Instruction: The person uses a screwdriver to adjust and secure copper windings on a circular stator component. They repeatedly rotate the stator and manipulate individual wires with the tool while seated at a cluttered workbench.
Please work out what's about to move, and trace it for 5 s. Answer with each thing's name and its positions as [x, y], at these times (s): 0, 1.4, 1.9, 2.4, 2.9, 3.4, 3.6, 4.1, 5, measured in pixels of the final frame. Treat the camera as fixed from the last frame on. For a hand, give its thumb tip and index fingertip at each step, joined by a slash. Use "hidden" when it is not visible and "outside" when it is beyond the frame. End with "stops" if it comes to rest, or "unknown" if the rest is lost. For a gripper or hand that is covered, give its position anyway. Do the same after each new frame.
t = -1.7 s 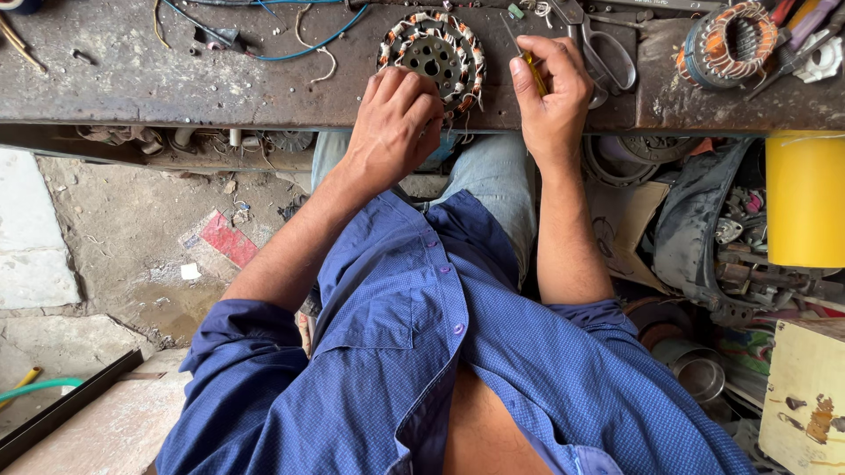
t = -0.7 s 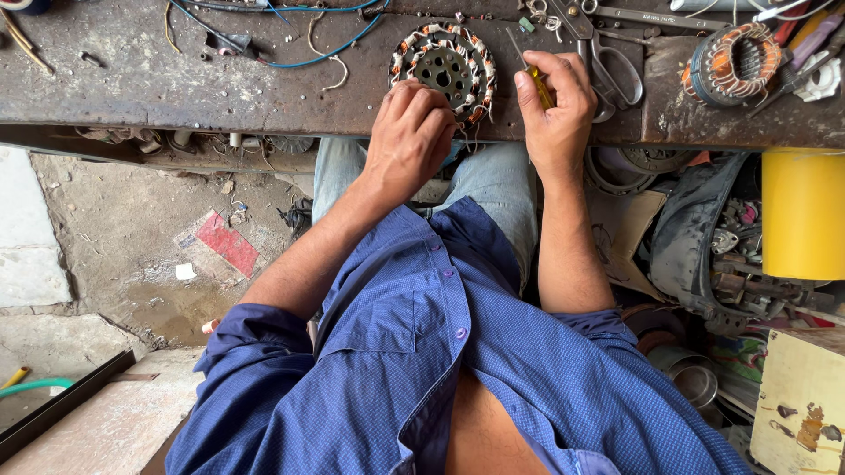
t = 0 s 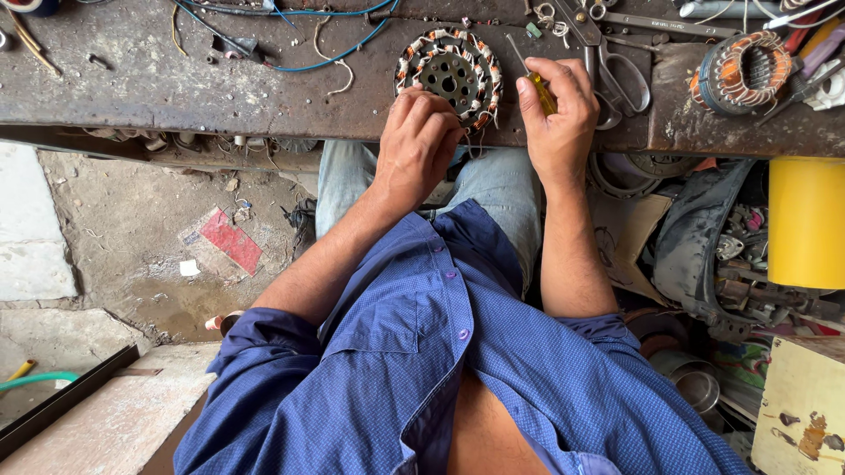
small yellow-handled screwdriver: [533, 79] [525, 77] [524, 76] [524, 77] [519, 166] [496, 159] [500, 160] [498, 160] [511, 139]
left hand: [461, 131]/[455, 122] [460, 139]/[455, 132] [461, 140]/[455, 132] [459, 142]/[454, 133] [441, 135]/[436, 126] [455, 130]/[453, 117] [456, 131]/[451, 119] [456, 131]/[450, 119] [459, 140]/[460, 128]
right hand: [521, 79]/[531, 62] [515, 80]/[525, 64] [514, 80]/[524, 63] [513, 81]/[523, 66] [506, 155]/[508, 138] [488, 165]/[491, 146] [489, 163]/[492, 144] [488, 163]/[490, 143] [513, 140]/[512, 126]

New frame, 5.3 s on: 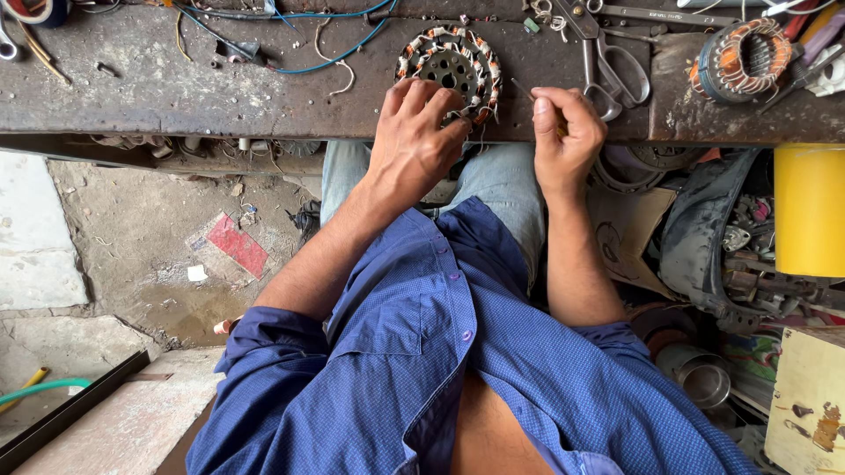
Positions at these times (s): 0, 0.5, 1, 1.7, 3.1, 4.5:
small yellow-handled screwdriver: [545, 106] [541, 107] [544, 111] [546, 112] [493, 157] [489, 147]
right hand: [541, 97]/[538, 90] [538, 97]/[537, 90] [539, 99]/[539, 92] [541, 100]/[540, 92] [485, 161]/[489, 146] [480, 146]/[483, 132]

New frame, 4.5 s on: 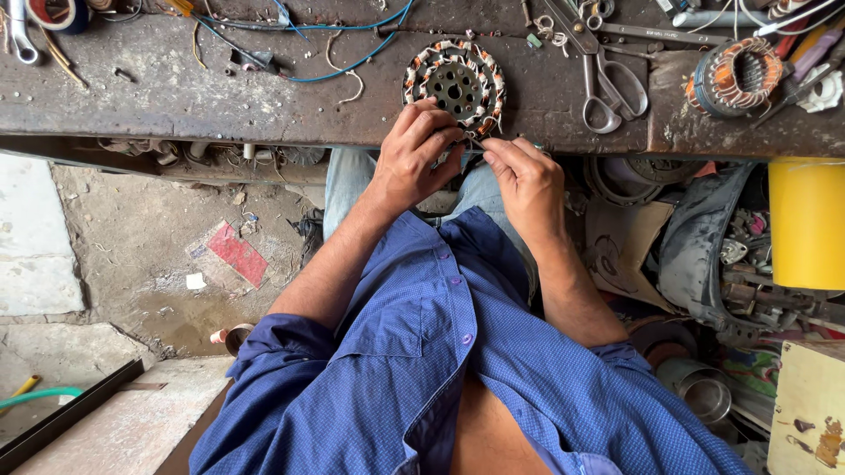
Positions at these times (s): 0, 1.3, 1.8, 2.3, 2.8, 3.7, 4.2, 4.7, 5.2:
flat round stator with copper windings and perforated hub: [453, 91] [453, 92] [452, 92] [452, 93] [452, 93] [442, 108] [445, 110] [441, 108] [447, 102]
small yellow-handled screwdriver: [494, 154] [544, 108] [542, 107] [543, 107] [546, 106] [547, 110] [546, 108] [545, 108] [509, 174]
left hand: [460, 147]/[462, 133] [464, 144]/[467, 129] [467, 145]/[467, 130] [468, 146]/[466, 130] [465, 148]/[463, 136] [446, 154]/[443, 144] [441, 149]/[439, 142] [436, 144]/[433, 138] [425, 147]/[415, 125]
right hand: [485, 153]/[488, 140] [530, 102]/[527, 96] [528, 102]/[527, 95] [527, 101]/[527, 94] [529, 102]/[529, 93] [528, 105]/[528, 95] [526, 105]/[528, 96] [526, 104]/[527, 96] [492, 163]/[498, 148]

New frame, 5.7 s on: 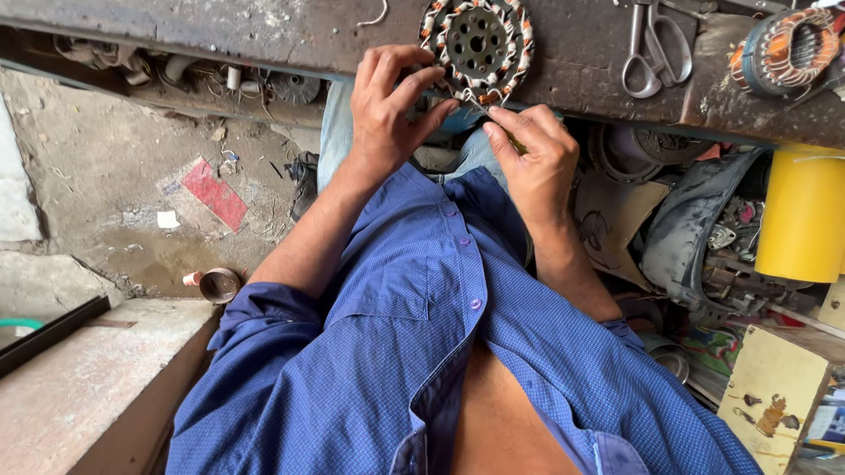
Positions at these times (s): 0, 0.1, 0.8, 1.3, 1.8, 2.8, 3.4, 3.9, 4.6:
small yellow-handled screwdriver: [507, 133] [507, 132] [501, 127] [497, 153] [486, 147] [486, 112] [483, 71] [522, 80] [517, 83]
left hand: [454, 102]/[439, 67] [453, 102]/[439, 68] [458, 110]/[439, 70] [457, 101]/[437, 77] [461, 102]/[460, 89] [449, 96]/[449, 80] [452, 93]/[450, 82] [447, 96]/[442, 84] [443, 94]/[443, 82]
right hand: [487, 125]/[494, 104] [486, 126]/[493, 104] [484, 121]/[483, 124] [487, 146]/[485, 145] [471, 145]/[473, 140] [470, 108]/[480, 95] [468, 60]/[476, 56] [492, 64]/[498, 63] [485, 71]/[493, 71]

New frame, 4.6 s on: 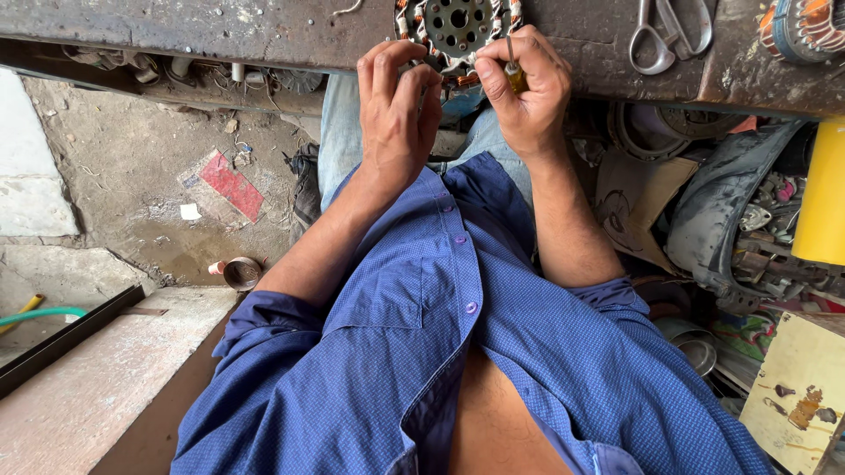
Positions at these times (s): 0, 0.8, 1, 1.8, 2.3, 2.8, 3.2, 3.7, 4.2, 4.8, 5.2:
small yellow-handled screwdriver: [512, 69] [512, 69] [513, 70] [510, 74] [525, 75] [475, 126] [487, 135] [502, 118] [472, 144] [477, 157] [478, 144]
left hand: [434, 84]/[432, 71] [436, 92]/[429, 77] [435, 87]/[432, 76] [433, 87]/[431, 76] [418, 73]/[417, 63] [430, 87]/[426, 61] [431, 97]/[427, 72] [431, 103]/[431, 75] [430, 106]/[428, 77] [417, 19]/outside [433, 45]/[410, 10]
right hand: [477, 57]/[486, 56] [476, 58]/[484, 58] [477, 60]/[485, 59] [474, 64]/[483, 62] [510, 71]/[531, 51] [464, 126]/[466, 102] [469, 132]/[474, 111] [482, 117]/[500, 102] [462, 146]/[467, 124] [466, 162]/[476, 135] [468, 145]/[476, 119]

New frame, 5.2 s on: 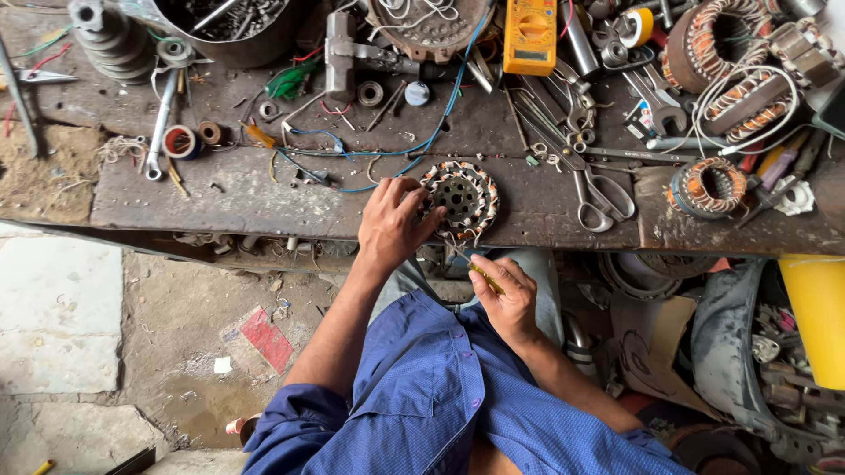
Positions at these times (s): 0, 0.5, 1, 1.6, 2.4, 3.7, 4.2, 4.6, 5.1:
small yellow-handled screwdriver: [479, 272] [483, 266] [484, 259] [480, 266] [478, 267] [482, 266] [479, 258] [477, 254] [476, 249]
left hand: [442, 209]/[426, 191] [443, 211]/[426, 195] [444, 220]/[430, 199] [442, 216]/[428, 193] [438, 206]/[422, 188] [433, 198]/[420, 193] [434, 199]/[422, 194] [435, 197]/[422, 191] [435, 192]/[415, 173]
right hand: [472, 273]/[476, 254] [475, 268]/[481, 249] [477, 263]/[483, 241] [473, 270]/[479, 249] [471, 272]/[476, 251] [476, 266]/[480, 249] [476, 264]/[479, 245] [471, 259]/[473, 240] [462, 251]/[467, 248]

